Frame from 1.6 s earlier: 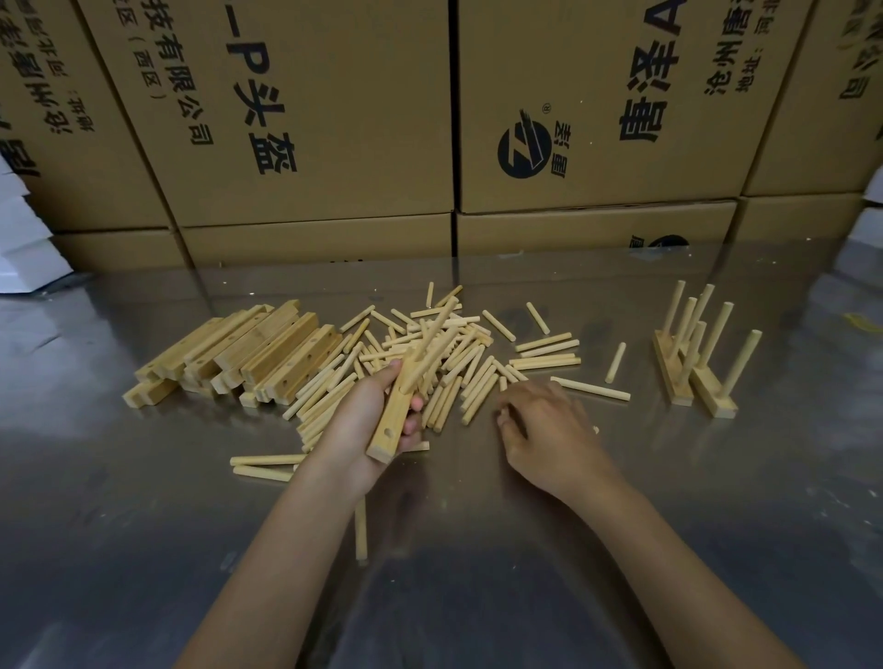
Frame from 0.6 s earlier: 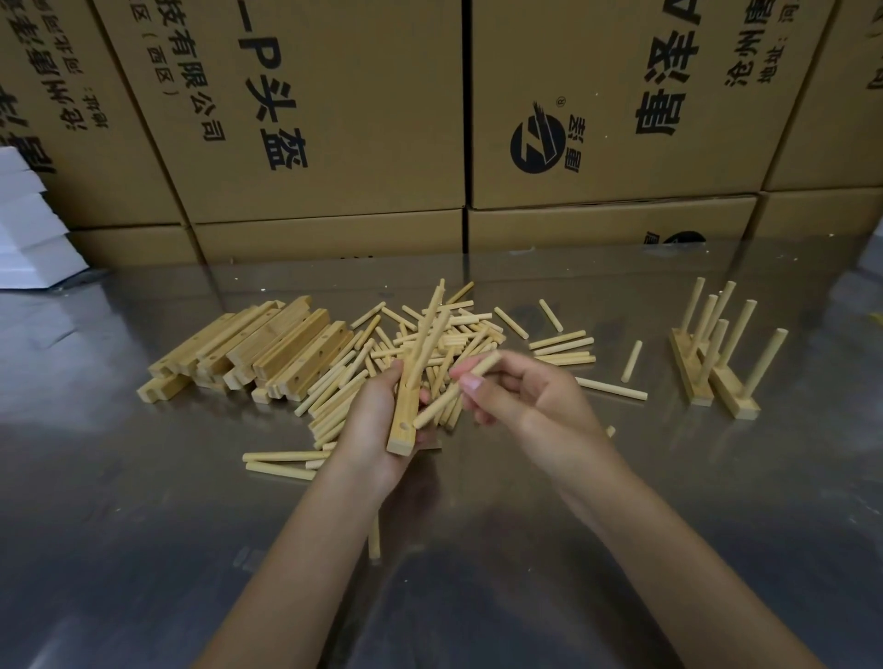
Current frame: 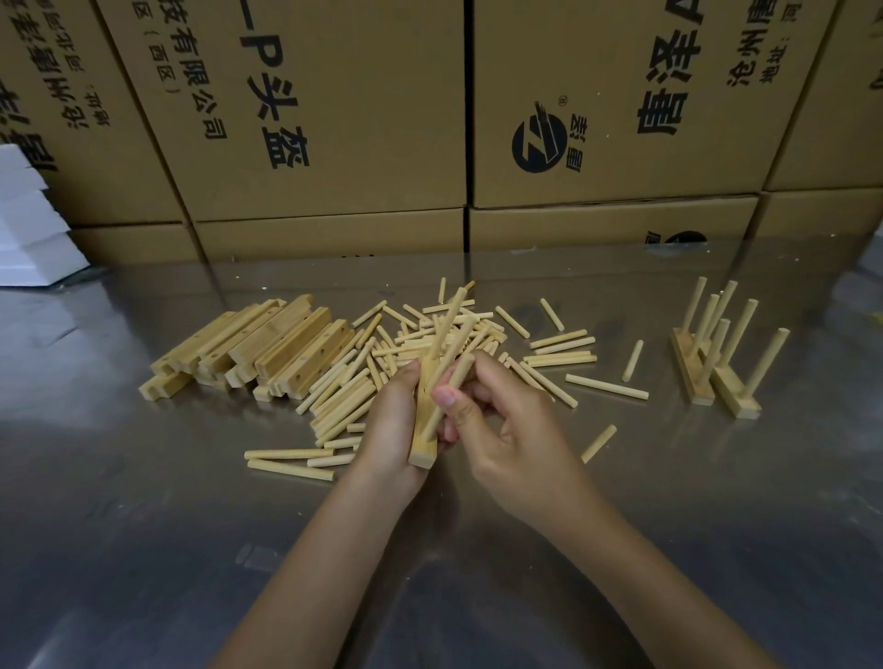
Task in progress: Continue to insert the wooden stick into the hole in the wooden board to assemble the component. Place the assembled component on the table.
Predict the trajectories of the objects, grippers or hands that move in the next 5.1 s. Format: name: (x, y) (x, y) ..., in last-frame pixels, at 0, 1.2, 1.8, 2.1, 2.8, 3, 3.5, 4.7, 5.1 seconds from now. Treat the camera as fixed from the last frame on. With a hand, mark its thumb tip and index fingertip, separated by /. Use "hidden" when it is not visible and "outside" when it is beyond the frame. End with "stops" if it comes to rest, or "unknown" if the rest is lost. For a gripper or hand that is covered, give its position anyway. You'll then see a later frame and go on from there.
wooden board with holes: (426, 414) (400, 391) (517, 334) (659, 342) (673, 359) stops
wooden board with holes: hidden hidden hidden hidden hidden hidden (323, 352) (399, 414) (411, 422)
round wooden stick: (448, 396) (418, 378) (551, 322) (677, 329) (686, 353) stops
left hand: (423, 361)/(466, 374) (383, 356)/(413, 374) (428, 354)/(428, 338) (442, 362)/(451, 347) (401, 369)/(421, 355) (319, 379)/(307, 355) (307, 387)/(301, 348) (391, 338)/(422, 359) (422, 345)/(452, 363)
right hand: (437, 391)/(435, 399) (394, 448)/(435, 457) (522, 373)/(539, 385) (651, 369)/(652, 386) (663, 394)/(687, 398) (635, 386)/(645, 401) (582, 378)/(589, 407) (487, 410)/(494, 418) (526, 380)/(531, 385)

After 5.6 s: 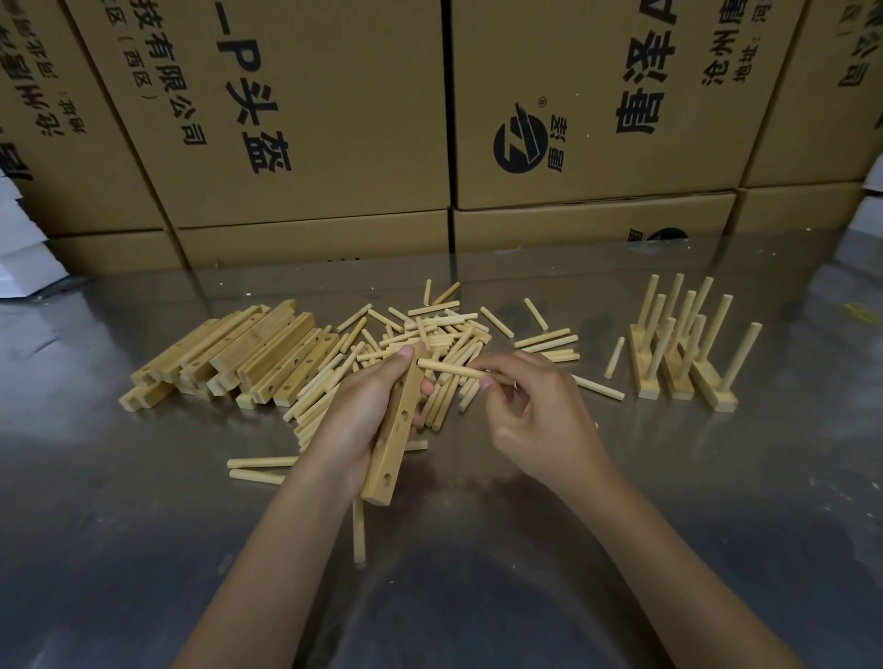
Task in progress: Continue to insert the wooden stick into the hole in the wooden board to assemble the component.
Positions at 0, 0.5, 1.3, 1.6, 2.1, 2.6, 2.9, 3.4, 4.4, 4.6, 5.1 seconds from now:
wooden board with holes: (393, 429) (401, 440) (412, 430) (409, 444) (406, 448) (398, 434) (377, 413) (408, 425) (416, 443) (417, 438) (372, 418)
round wooden stick: (455, 370) (465, 377) (490, 356) (478, 389) (472, 393) (478, 383) (430, 340) (466, 344) (484, 380) (483, 376) (429, 352)
round wooden stick: (568, 460) (568, 460) (568, 460) (568, 460) (568, 460) (568, 460) (560, 471) (436, 416) (443, 426) (441, 422) (422, 402)
left hand: (412, 345)/(434, 345) (426, 352)/(448, 349) (434, 346)/(455, 342) (447, 348)/(475, 353) (458, 364)/(486, 359) (434, 356)/(450, 337) (381, 343)/(405, 360) (414, 354)/(441, 384) (424, 356)/(446, 369) (423, 353)/(443, 359) (368, 341)/(381, 349)
right hand: (488, 381)/(470, 369) (492, 373)/(482, 386) (480, 366)/(493, 388) (467, 388)/(478, 403) (467, 384)/(485, 431) (493, 346)/(486, 392) (584, 433)/(600, 468) (437, 395)/(436, 422) (451, 422)/(452, 443) (448, 419)/(448, 436) (446, 400)/(442, 403)

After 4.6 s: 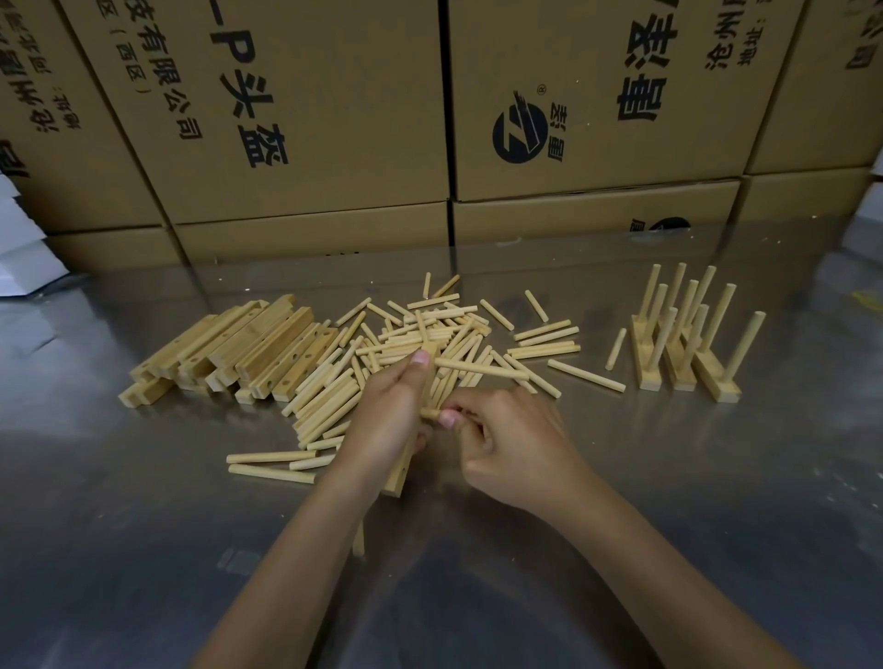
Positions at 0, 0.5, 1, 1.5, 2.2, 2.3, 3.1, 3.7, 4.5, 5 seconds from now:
wooden board with holes: (415, 432) (371, 412) (368, 407) (344, 398) (344, 395) (345, 395) (355, 400) (362, 398) stops
round wooden stick: (481, 368) (427, 345) (428, 341) (383, 323) (377, 314) (380, 314) (387, 315) (393, 311) (395, 319) (398, 317)
round wooden stick: (436, 415) (422, 393) (421, 387) (387, 361) (383, 350) (384, 352) (394, 358) (401, 356) stops
round wooden stick: hidden hidden hidden (395, 431) (395, 420) (396, 420) (401, 415) (409, 413) (404, 420) (407, 421)
left hand: (421, 346)/(442, 352) (365, 334)/(379, 342) (363, 333)/(376, 343) (325, 339)/(349, 360) (325, 336)/(354, 358) (329, 335)/(356, 355) (327, 334)/(357, 353) (332, 333)/(356, 345) (336, 339)/(361, 350) (339, 336)/(364, 348)
right hand: (446, 413)/(446, 429) (445, 394)/(440, 396) (438, 389)/(440, 379) (424, 434)/(422, 437) (440, 411)/(444, 411) (443, 412)/(447, 412) (407, 409)/(395, 415) (402, 399)/(397, 427) (424, 413)/(412, 413) (418, 413)/(417, 421)

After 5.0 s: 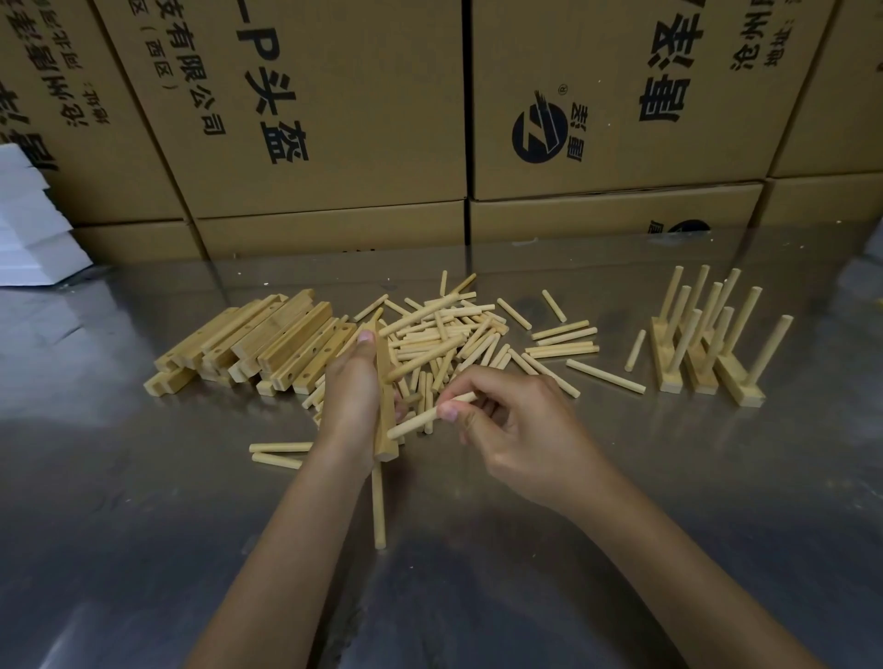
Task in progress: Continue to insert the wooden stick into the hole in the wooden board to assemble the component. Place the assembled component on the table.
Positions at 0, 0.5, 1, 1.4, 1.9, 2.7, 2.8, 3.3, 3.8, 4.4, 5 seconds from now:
wooden board with holes: (384, 396) (386, 377) (529, 370) (586, 417) (553, 397) (531, 361) (529, 357) (516, 352) (595, 369) (638, 345) (644, 353)
round wooden stick: (419, 313) (390, 292) (470, 325) (542, 392) (521, 372) (489, 346) (486, 343) (475, 340) (581, 332) (629, 329) (653, 331)
round wooden stick: (425, 357) (413, 328) (527, 316) (595, 371) (568, 349) (535, 314) (530, 308) (515, 305) (619, 322) (656, 306) (662, 300)
round wooden stick: (430, 415) (450, 371) (576, 313) (626, 354) (589, 335) (557, 295) (552, 288) (534, 285) (631, 318) (657, 290) (653, 289)
round wooden stick: (635, 350) (635, 350) (635, 350) (635, 350) (635, 350) (576, 369) hidden hidden hidden (532, 370) (532, 370)
round wooden stick: (606, 377) (606, 377) (606, 377) (606, 377) (604, 371) hidden hidden hidden hidden (512, 344) (512, 344)
left hand: (361, 330)/(385, 343) (349, 330)/(377, 332) (484, 386)/(474, 378) (565, 446)/(540, 443) (530, 420)/(512, 422) (511, 391)/(492, 395) (509, 388)/(490, 390) (502, 381)/(481, 389) (580, 379)/(562, 380) (647, 371)/(616, 370) (511, 352)/(534, 354)
right hand: (442, 407)/(441, 415) (408, 437)/(423, 441) (591, 359)/(578, 351) (637, 388)/(618, 373) (628, 372)/(633, 358) (590, 383)/(586, 359) (563, 383)/(560, 360) (531, 366)/(525, 379) (563, 448)/(581, 468) (632, 421)/(632, 414) (615, 426)/(619, 457)

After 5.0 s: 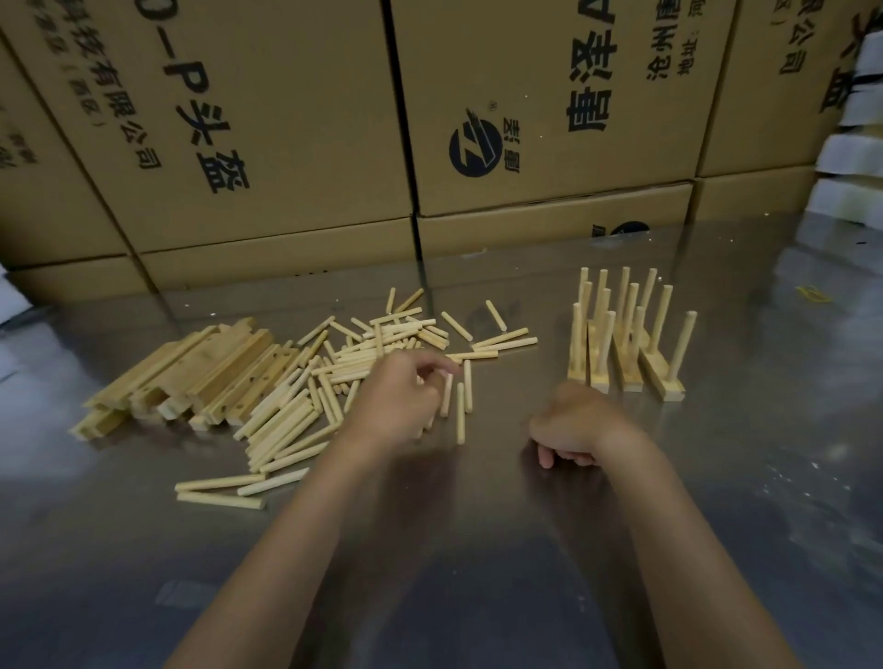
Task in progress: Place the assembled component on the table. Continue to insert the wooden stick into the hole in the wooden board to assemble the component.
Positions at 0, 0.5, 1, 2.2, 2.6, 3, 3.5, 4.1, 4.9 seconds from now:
wooden board with holes: hidden (238, 376) (254, 388) (366, 421) (264, 411) (290, 422) (340, 441) (344, 458) (336, 467)
round wooden stick: (299, 527) (299, 527) (299, 527) (299, 527) (295, 531) (382, 470) (404, 395) (408, 406) (408, 415)
left hand: (438, 367)/(461, 368) (219, 404)/(209, 387) (231, 416)/(227, 414) (365, 356)/(401, 372) (228, 348)/(282, 361) (274, 358)/(325, 367) (367, 367)/(394, 363) (382, 387)/(405, 371) (385, 392)/(410, 371)
right hand: (543, 432)/(544, 463) (468, 398)/(488, 437) (469, 398)/(488, 436) (363, 415)/(353, 424) (299, 521)/(277, 496) (384, 469)/(374, 454) (404, 401)/(395, 395) (419, 407)/(412, 415) (419, 399)/(401, 436)

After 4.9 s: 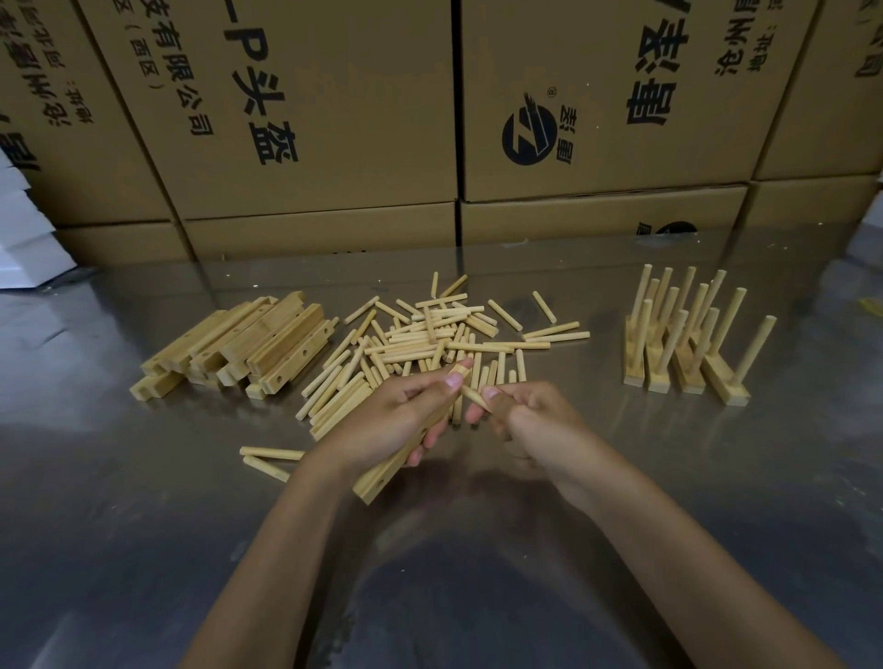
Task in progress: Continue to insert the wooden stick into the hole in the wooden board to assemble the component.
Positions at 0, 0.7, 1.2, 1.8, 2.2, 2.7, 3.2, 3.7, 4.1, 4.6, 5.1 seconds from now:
wooden board with holes: (406, 444) (399, 436) (387, 406) (404, 408) (435, 419) (438, 422) (407, 417) (405, 420) (417, 424) stops
round wooden stick: (477, 399) (480, 392) (425, 324) (440, 328) (494, 344) (489, 340) (454, 337) (453, 344) (479, 362) stops
round wooden stick: (521, 367) (521, 367) (545, 381) (525, 383) (491, 396) (490, 393) (450, 387) (456, 414) (472, 451) (479, 436) (478, 431)
left hand: (459, 374)/(480, 356) (437, 366)/(455, 379) (386, 347)/(425, 382) (403, 352)/(445, 374) (435, 347)/(471, 370) (427, 342)/(462, 356) (397, 339)/(432, 356) (401, 365)/(435, 387) (425, 376)/(425, 353) (420, 376)/(436, 354) (418, 375)/(438, 360)
right hand: (487, 383)/(469, 419) (534, 363)/(510, 364) (536, 394)/(557, 413) (479, 394)/(476, 386) (463, 392)/(465, 402) (455, 380)/(459, 405) (463, 387)/(453, 382) (458, 385)/(454, 396) (488, 425)/(474, 415) (497, 408)/(501, 435) (495, 391)/(493, 430)

